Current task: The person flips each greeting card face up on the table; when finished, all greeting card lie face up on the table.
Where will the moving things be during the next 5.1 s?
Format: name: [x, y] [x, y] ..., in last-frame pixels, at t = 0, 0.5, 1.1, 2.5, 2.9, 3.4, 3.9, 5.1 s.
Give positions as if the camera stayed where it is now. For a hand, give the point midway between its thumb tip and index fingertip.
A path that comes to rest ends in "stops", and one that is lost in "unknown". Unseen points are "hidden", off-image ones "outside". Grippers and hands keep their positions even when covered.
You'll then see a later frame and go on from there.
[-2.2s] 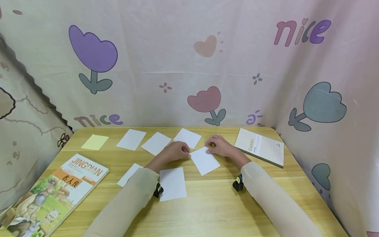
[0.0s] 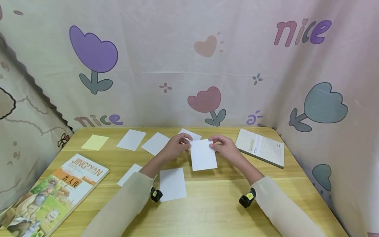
sunflower greeting card: [204, 155] [204, 154] [207, 152] [198, 138] [195, 149] [197, 165] [203, 158] [221, 158]
left hand: [188, 144] [187, 148] [191, 163] [177, 137] [178, 141] [196, 152] [191, 144] [204, 151]
right hand: [205, 143] [210, 143] [213, 144] [211, 146] [214, 143] [203, 156] [210, 148] [227, 148]

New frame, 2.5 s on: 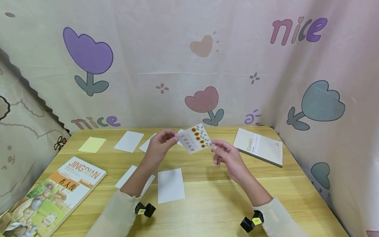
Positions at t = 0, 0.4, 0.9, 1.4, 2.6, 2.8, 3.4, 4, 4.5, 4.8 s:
sunflower greeting card: [195, 138] [193, 150] [198, 166] [203, 158] [220, 159] [218, 159] [218, 159] [218, 159] [215, 162] [215, 162]
left hand: [174, 138] [175, 142] [193, 153] [188, 145] [202, 151] [202, 151] [201, 153] [201, 152] [187, 140] [172, 135]
right hand: [208, 146] [211, 143] [201, 157] [208, 149] [225, 148] [225, 150] [224, 152] [223, 154] [215, 141] [200, 136]

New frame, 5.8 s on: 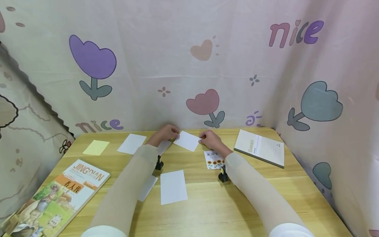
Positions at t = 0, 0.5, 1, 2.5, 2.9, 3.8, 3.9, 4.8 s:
red calligraphy greeting card: [187, 141] [187, 141] [187, 140] [187, 158] [189, 164] [200, 152] [200, 152] [198, 157]
left hand: [175, 135] [177, 134] [177, 131] [179, 143] [186, 151] [196, 162] [196, 163] [183, 151]
right hand: [195, 140] [195, 140] [195, 140] [199, 153] [200, 160] [203, 152] [203, 153] [207, 148]

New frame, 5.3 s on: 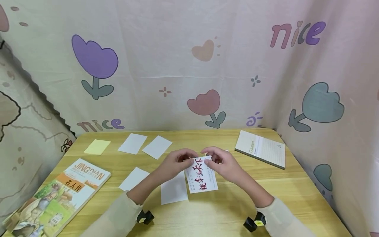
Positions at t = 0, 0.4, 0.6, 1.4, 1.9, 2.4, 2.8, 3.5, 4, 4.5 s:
red calligraphy greeting card: [201, 174] [204, 166] [206, 157] [211, 161] [218, 171] [225, 185] [226, 186] [227, 185] stops
left hand: [192, 161] [186, 151] [186, 151] [191, 161] [200, 163] [210, 176] stops
right hand: [200, 159] [206, 154] [213, 147] [213, 145] [226, 162] [235, 175] [234, 177] [233, 176] stops

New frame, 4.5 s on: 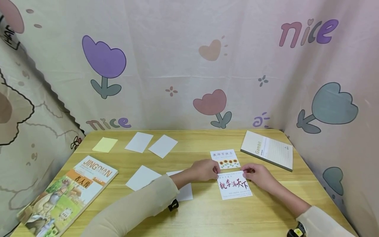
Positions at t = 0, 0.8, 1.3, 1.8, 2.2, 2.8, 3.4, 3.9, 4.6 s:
pink carnation greeting card: [184, 190] [184, 190] [184, 190] [184, 190] [184, 190] [175, 186] stops
left hand: [216, 179] [214, 177] [211, 173] [188, 168] [167, 170] [163, 176] [163, 176] [162, 176] [164, 173]
right hand: [240, 174] [240, 174] [239, 170] [216, 162] [187, 169] [182, 175] stops

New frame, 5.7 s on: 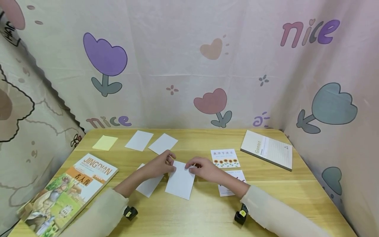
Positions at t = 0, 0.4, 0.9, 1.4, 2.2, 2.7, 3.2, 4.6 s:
pink carnation greeting card: [181, 180] [189, 176] [197, 163] [200, 157] [199, 157] [200, 165] [199, 168] [197, 160]
left hand: [171, 165] [178, 159] [194, 171] [193, 175] [186, 162] [182, 160] [180, 162] [182, 153]
right hand: [183, 170] [192, 165] [203, 157] [207, 153] [206, 149] [208, 151] [205, 156] [202, 152]

